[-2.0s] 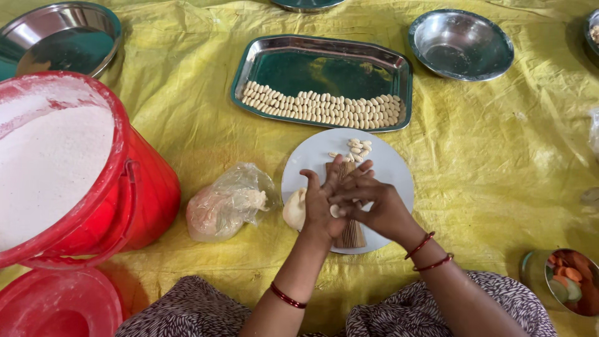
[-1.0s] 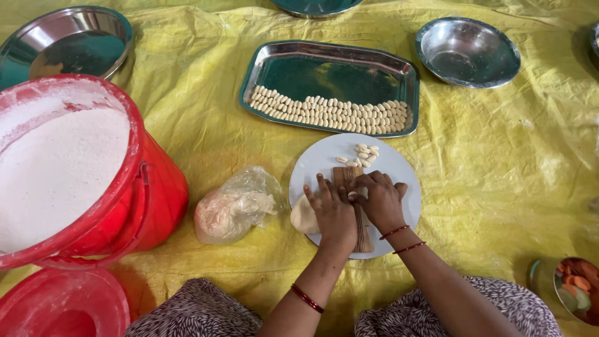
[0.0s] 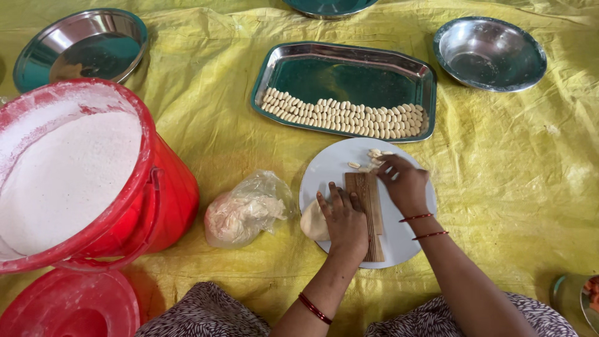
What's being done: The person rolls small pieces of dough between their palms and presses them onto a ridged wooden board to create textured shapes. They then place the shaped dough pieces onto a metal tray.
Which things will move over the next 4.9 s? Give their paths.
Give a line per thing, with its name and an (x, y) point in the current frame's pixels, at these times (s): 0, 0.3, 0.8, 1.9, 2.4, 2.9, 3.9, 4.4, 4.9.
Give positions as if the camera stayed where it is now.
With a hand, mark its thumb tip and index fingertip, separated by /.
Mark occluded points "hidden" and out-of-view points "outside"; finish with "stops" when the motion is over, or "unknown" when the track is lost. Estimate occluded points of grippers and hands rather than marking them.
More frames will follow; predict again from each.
large dough lump: (316, 221) (316, 221) (329, 219) (322, 222) stops
small dough piece: hidden hidden hidden hidden hidden (379, 161) (333, 117) (319, 112) (318, 116)
left hand: (359, 229)/(350, 192) (355, 239)/(342, 197) (340, 209)/(319, 180) (302, 134)/(303, 137) (296, 139)/(296, 141) (295, 172)/(269, 158) (299, 160)/(274, 144) stops
right hand: (377, 174)/(379, 164) (399, 161)/(402, 153) (410, 164)/(416, 151) (410, 150)/(411, 145) (402, 156)/(404, 147) (374, 169)/(377, 155) (336, 114)/(334, 114) (320, 109)/(321, 106) (319, 109)/(317, 112)

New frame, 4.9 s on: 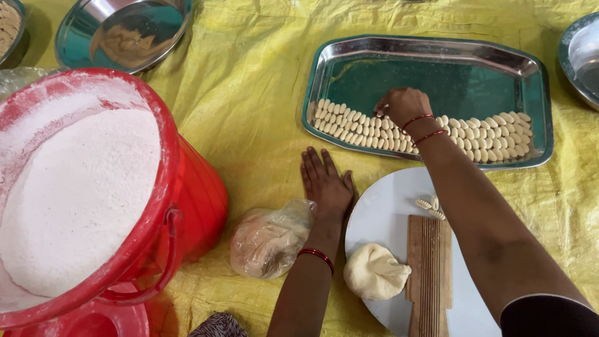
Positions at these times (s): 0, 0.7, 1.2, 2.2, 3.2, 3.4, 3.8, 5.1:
small dough piece: (379, 117) (385, 104) (382, 113) hidden hidden hidden hidden hidden
small dough piece: hidden hidden hidden hidden (402, 130) (380, 109) (364, 108) hidden
right hand: (381, 108)/(378, 111) (393, 102)/(387, 97) (383, 105)/(378, 106) (469, 186)/(462, 177) (414, 129)/(406, 130) (380, 106)/(385, 102) (369, 103)/(366, 105) (373, 99)/(371, 92)

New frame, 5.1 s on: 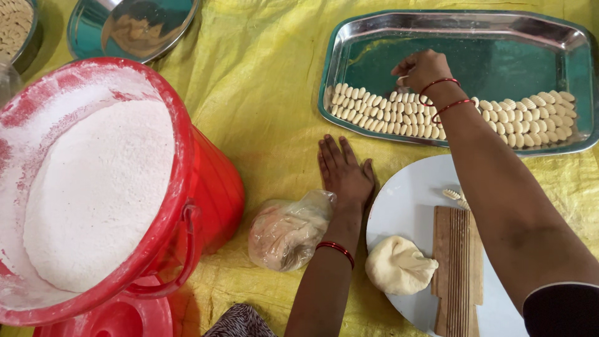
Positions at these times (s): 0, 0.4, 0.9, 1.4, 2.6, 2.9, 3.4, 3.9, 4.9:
small dough piece: (401, 81) (387, 91) (386, 95) (387, 96) hidden hidden hidden hidden hidden
small dough piece: hidden hidden hidden hidden (411, 93) (379, 87) (381, 92) (382, 93) hidden
right hand: (400, 81)/(397, 74) (388, 87)/(383, 84) (391, 89)/(384, 92) (411, 77)/(397, 79) (411, 93)/(411, 87) (383, 78)/(375, 80) (388, 84)/(381, 88) (407, 85)/(399, 86) (400, 98)/(403, 92)

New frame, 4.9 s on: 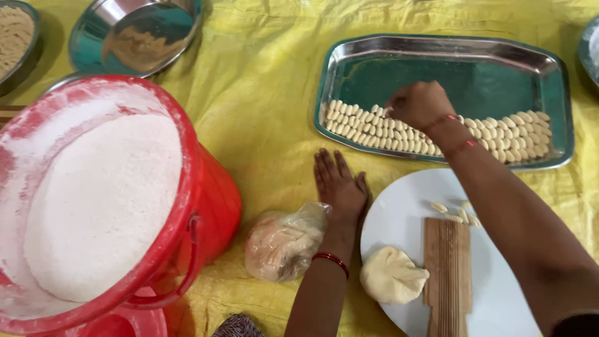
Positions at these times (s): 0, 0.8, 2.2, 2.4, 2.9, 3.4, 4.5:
small dough piece: (387, 110) (365, 106) hidden hidden hidden hidden hidden
small dough piece: hidden hidden (365, 96) (356, 101) (356, 104) (357, 106) hidden
small dough piece: hidden hidden hidden hidden hidden (436, 207) (349, 99)
right hand: (387, 113)/(390, 107) (370, 101)/(365, 103) (363, 98)/(364, 93) (356, 100)/(357, 95) (354, 101)/(364, 99) (433, 202)/(432, 194) (358, 93)/(356, 96)

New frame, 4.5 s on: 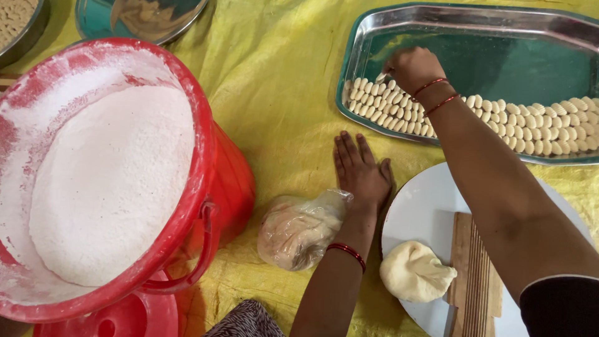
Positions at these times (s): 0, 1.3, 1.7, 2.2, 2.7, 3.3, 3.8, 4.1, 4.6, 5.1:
small dough piece: hidden (489, 214) (494, 212) (455, 144) (384, 76) (386, 75) (383, 78) stops
right hand: (391, 71)/(389, 74) (506, 225)/(495, 194) (497, 223)/(499, 207) (465, 149)/(459, 143) (388, 74)/(385, 76) (388, 72)/(392, 66) (393, 73)/(392, 73) (398, 73)/(389, 72) (400, 70)/(391, 73) (396, 75)/(390, 76)

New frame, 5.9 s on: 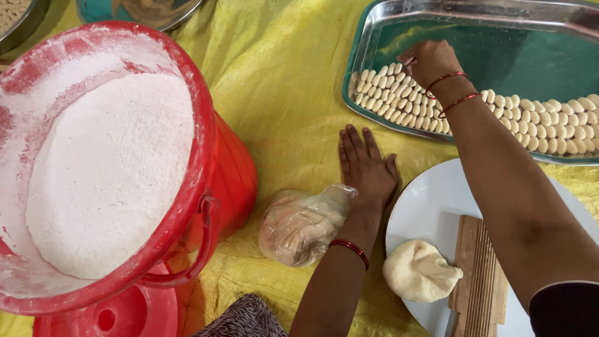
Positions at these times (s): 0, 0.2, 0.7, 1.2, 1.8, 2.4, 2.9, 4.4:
small dough piece: (535, 221) (535, 221) (535, 221) (535, 221) (484, 103) (369, 58) (376, 66) (376, 66)
small dough piece: (523, 225) (523, 225) (523, 225) (523, 225) (523, 225) (523, 225) (523, 225) (489, 180)
right hand: (410, 64)/(401, 62) (412, 66)/(401, 69) (412, 62)/(402, 56) (534, 239)/(526, 206) (480, 111)/(483, 100) (378, 55)/(372, 56) (426, 68)/(416, 69) (478, 193)/(477, 181)

